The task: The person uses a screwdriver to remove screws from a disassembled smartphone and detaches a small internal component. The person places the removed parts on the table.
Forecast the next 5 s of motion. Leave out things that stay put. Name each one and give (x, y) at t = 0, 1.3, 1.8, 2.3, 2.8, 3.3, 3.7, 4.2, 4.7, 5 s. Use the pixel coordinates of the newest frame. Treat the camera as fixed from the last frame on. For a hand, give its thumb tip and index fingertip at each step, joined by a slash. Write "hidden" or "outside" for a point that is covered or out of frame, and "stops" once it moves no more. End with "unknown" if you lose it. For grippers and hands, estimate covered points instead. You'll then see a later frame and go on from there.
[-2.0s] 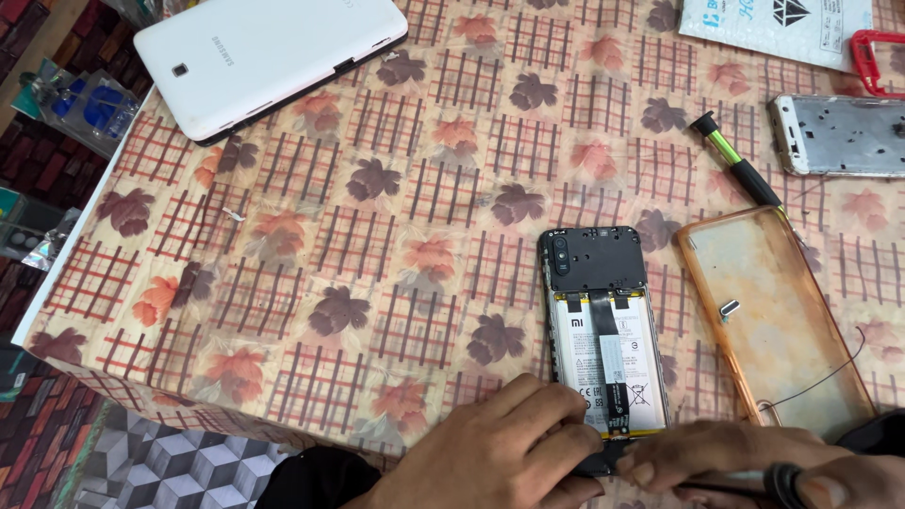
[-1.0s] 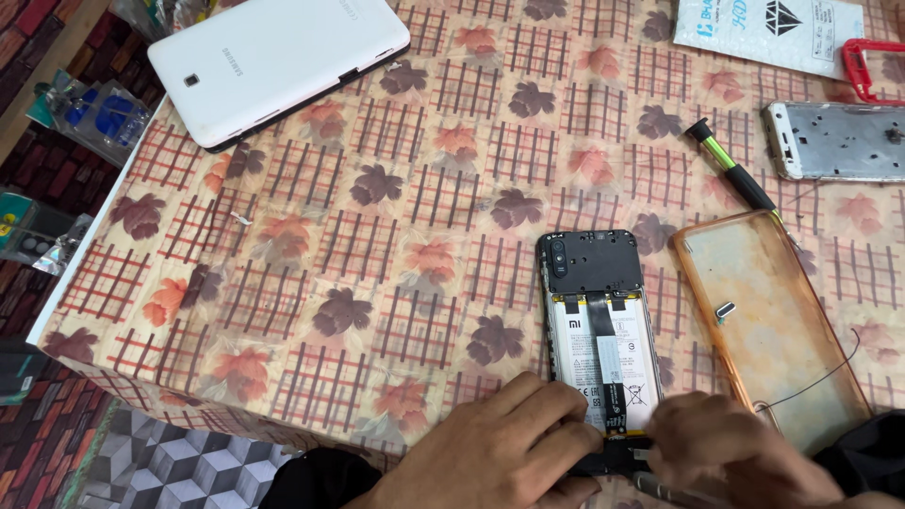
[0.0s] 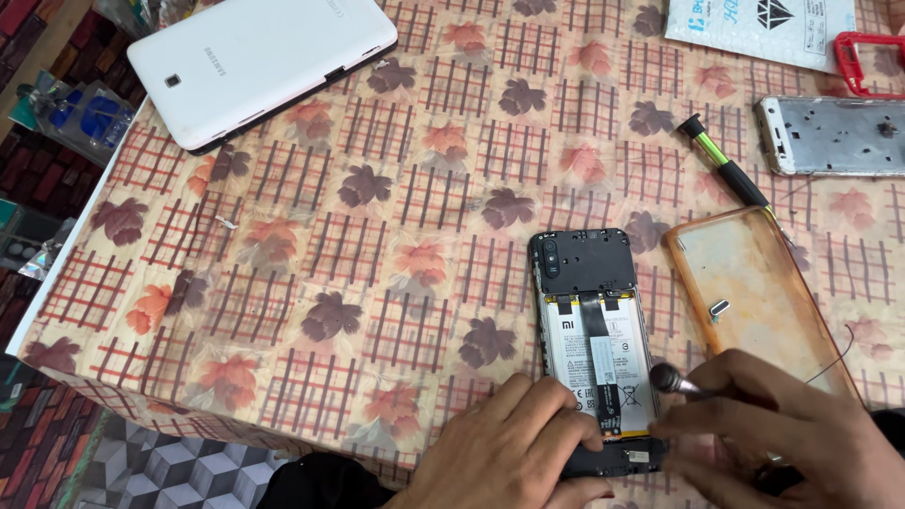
silver precision screwdriver: (707, 402) (696, 396) (698, 432) (688, 434) (690, 434) (762, 419) outside (850, 312) (802, 303) (807, 288)
black phone speaker module: (615, 458) (615, 458) (615, 458) (623, 460) (619, 463) (670, 421) (809, 276) (770, 281) (751, 287) (751, 295)
left hand: (605, 501)/(575, 440) (607, 498)/(579, 447) (606, 499)/(579, 451) (600, 497)/(580, 453) (598, 500)/(582, 449) (607, 499)/(589, 440) (598, 499)/(588, 459) stops
right hand: (704, 476)/(683, 431) (681, 482)/(656, 421) (675, 490)/(661, 450) (657, 465)/(628, 438) (670, 461)/(653, 442) (732, 419)/(720, 400) (862, 300)/(860, 288) (799, 332)/(800, 304) (779, 343)/(764, 309) (805, 333)/(767, 291)

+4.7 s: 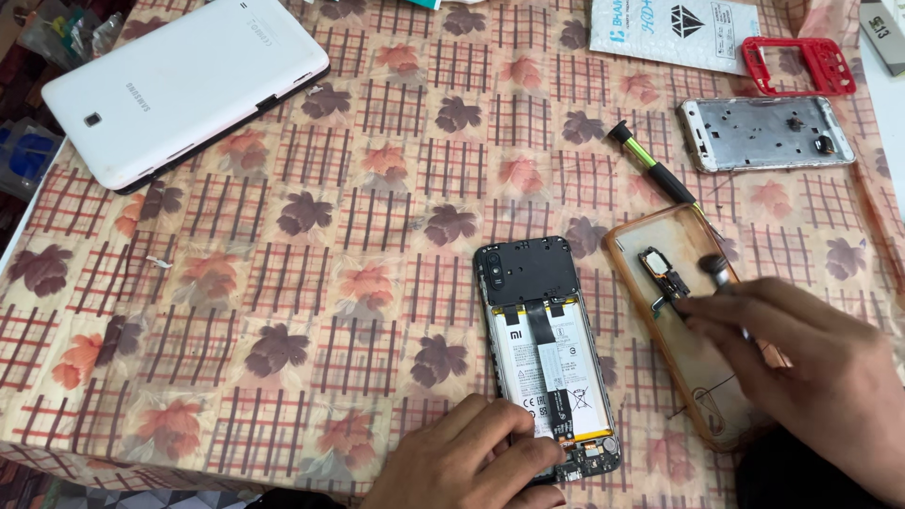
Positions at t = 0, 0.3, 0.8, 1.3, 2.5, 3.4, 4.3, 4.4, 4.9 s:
silver precision screwdriver: (727, 290) (732, 275) (737, 281) (733, 280) (739, 329) (755, 275) (755, 291) (762, 277) (871, 298)
black phone speaker module: (667, 281) (674, 288) (671, 281) (669, 274) (682, 297) (700, 293) (718, 302) (731, 299) (707, 298)
left hand: (556, 501)/(546, 459) (558, 500)/(547, 459) (557, 500)/(548, 458) (558, 502)/(548, 457) (557, 503)/(544, 458) (676, 301)/(688, 265) (692, 319)/(709, 291) (710, 313)/(726, 287) (672, 293)/(692, 274)
right hand: (711, 329)/(695, 299) (735, 317)/(699, 281) (744, 322)/(699, 292) (739, 328)/(690, 283) (709, 329)/(719, 232) (742, 300)/(728, 265) (748, 325)/(739, 267) (765, 294)/(743, 252) outside/(873, 281)

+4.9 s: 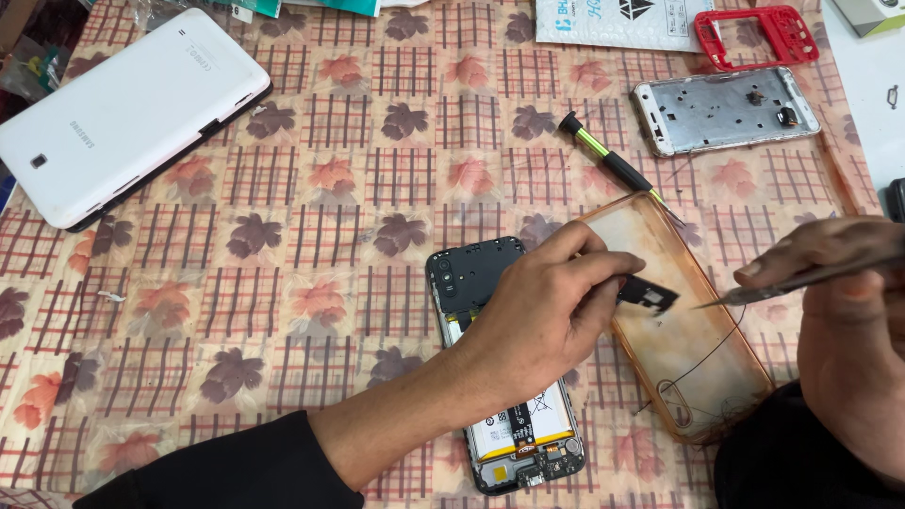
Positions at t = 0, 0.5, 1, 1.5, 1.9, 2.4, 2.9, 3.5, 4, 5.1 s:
silver precision screwdriver: (806, 281) (781, 285) (790, 292) (678, 398) (653, 341) (640, 361) (740, 265) (777, 286) (771, 291) (775, 298)
black phone speaker module: (643, 294) (637, 295) (633, 302) (638, 264) (647, 262) (644, 273) (637, 286) (621, 306) (623, 307) (648, 297)
yellowed clear phone case: (672, 320) (672, 320) (672, 320) (672, 320) (669, 287) (674, 297) (654, 295) stops
left hand: (614, 290)/(634, 270) (619, 289)/(630, 271) (637, 281)/(634, 283) (609, 267)/(632, 246) (605, 263)/(629, 244) (610, 270)/(635, 252) (622, 289)/(638, 265) (616, 313)/(623, 294) (616, 316)/(624, 299) (626, 321)/(627, 309)
right hand: (836, 261)/(807, 265) (773, 287)/(828, 243) (829, 292)/(794, 293) (661, 403)/(636, 352) (655, 363)/(632, 315) (647, 370)/(638, 339) (725, 294)/(708, 262) (756, 276)/(736, 278) (742, 294)/(730, 286) (826, 297)/(788, 292)

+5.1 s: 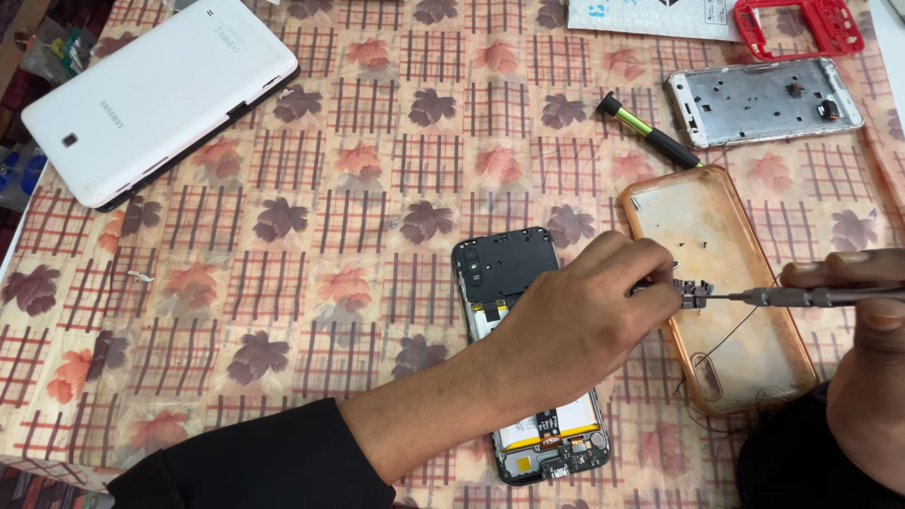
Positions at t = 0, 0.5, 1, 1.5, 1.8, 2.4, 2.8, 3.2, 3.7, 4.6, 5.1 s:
silver precision screwdriver: (820, 297) (813, 298) (815, 299) (770, 280) (752, 275) (772, 277) (807, 283) (807, 284) (792, 274) (756, 300) (792, 300)
black phone speaker module: (684, 293) (686, 290) (689, 290) (686, 289) (689, 291) (694, 292) (707, 290) (710, 291) (701, 292) (709, 309) (713, 319)
left hand: (659, 317)/(662, 305) (651, 317)/(660, 307) (653, 318)/(666, 308) (658, 320)/(670, 309) (660, 323)/(670, 315) (676, 333)/(672, 314) (684, 332)/(667, 322) (690, 333)/(671, 317) (680, 338)/(685, 317) (685, 349)/(705, 327) (706, 347)/(703, 314)
right hand: (879, 297)/(833, 291) (846, 292)/(809, 295) (840, 297)/(807, 292) (735, 330)/(722, 285) (718, 326)/(717, 287) (713, 327)/(712, 282) (725, 321)/(737, 295) (722, 322)/(736, 294) (740, 323)/(733, 288) (725, 343)/(722, 319) (745, 338)/(734, 312)

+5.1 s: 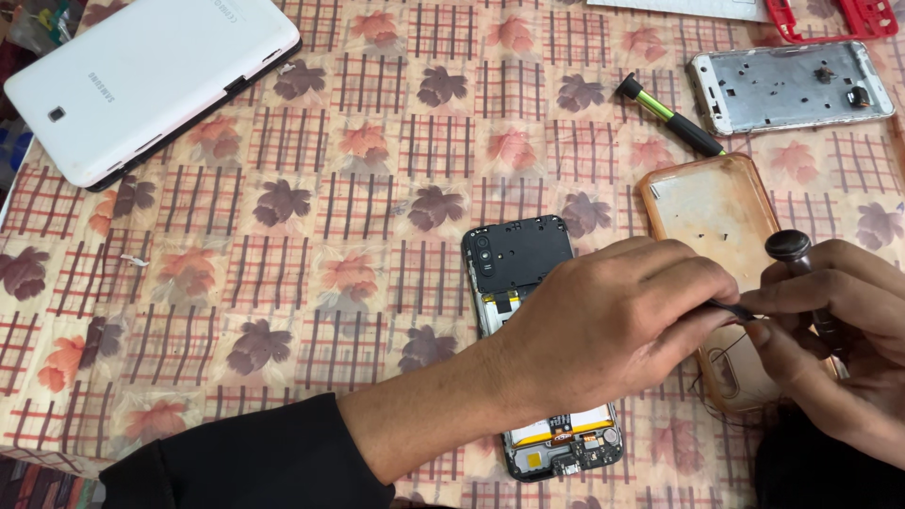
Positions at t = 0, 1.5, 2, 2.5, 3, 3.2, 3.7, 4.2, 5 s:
silver precision screwdriver: (810, 290) (796, 310) (789, 282) (876, 262) (820, 264) (768, 278) (718, 280) (720, 292) (735, 283)
black phone speaker module: (730, 308) (704, 295) (706, 303) (784, 314) (771, 334) (758, 349) (768, 360) hidden hidden
left hand: (726, 336)/(724, 302) (697, 315)/(716, 303) (706, 323)/(725, 307) (755, 386)/(753, 332) (757, 410)/(758, 292) (739, 386)/(771, 332) (766, 376)/(812, 356) (803, 396)/(849, 378) (772, 382)/(798, 372)
right hand: (759, 327)/(750, 301) (742, 317)/(750, 308) (761, 311)/(778, 292) (753, 336)/(785, 323) (813, 333)/(804, 312) (787, 356)/(765, 332) (792, 375)/(737, 347) (786, 376)/(737, 340) (782, 351)/(747, 339)

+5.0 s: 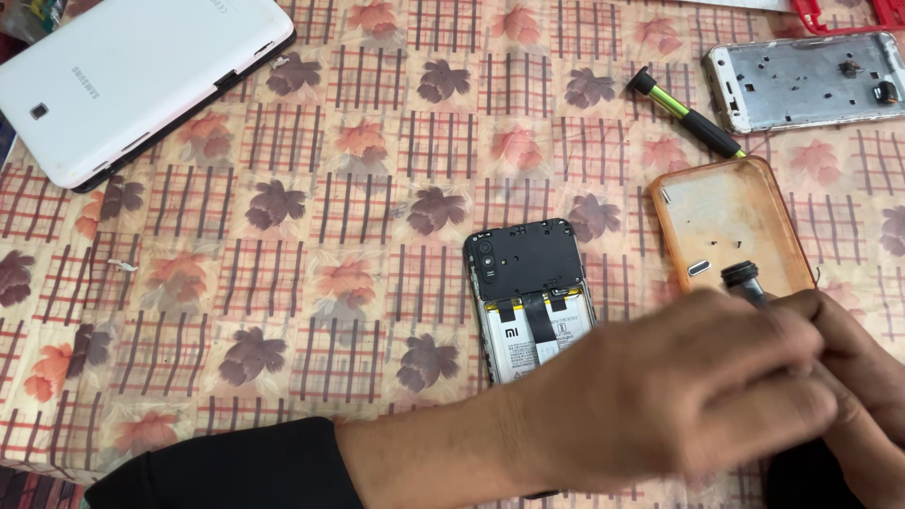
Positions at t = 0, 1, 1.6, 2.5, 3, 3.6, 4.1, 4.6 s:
silver precision screwdriver: (749, 288) (743, 275) (761, 270) (857, 301) (790, 325) (854, 289) (819, 273) (830, 337)
black phone speaker module: hidden (790, 366) (797, 360) (757, 352) (730, 306) (707, 205) (502, 225) hidden
left hand: (790, 396)/(818, 387) (754, 387)/(814, 407) (769, 400)/(815, 357) (753, 400)/(826, 360) (826, 464)/(845, 452) (704, 261)/(725, 191) (547, 209)/(507, 227) (564, 332)/(552, 256)
right hand: (798, 360)/(761, 346) (793, 345)/(761, 345) (811, 364)/(782, 342) (777, 390)/(783, 343) (752, 393)/(753, 353) (795, 293)/(793, 276) (804, 298)/(768, 282) (827, 326)/(795, 291)

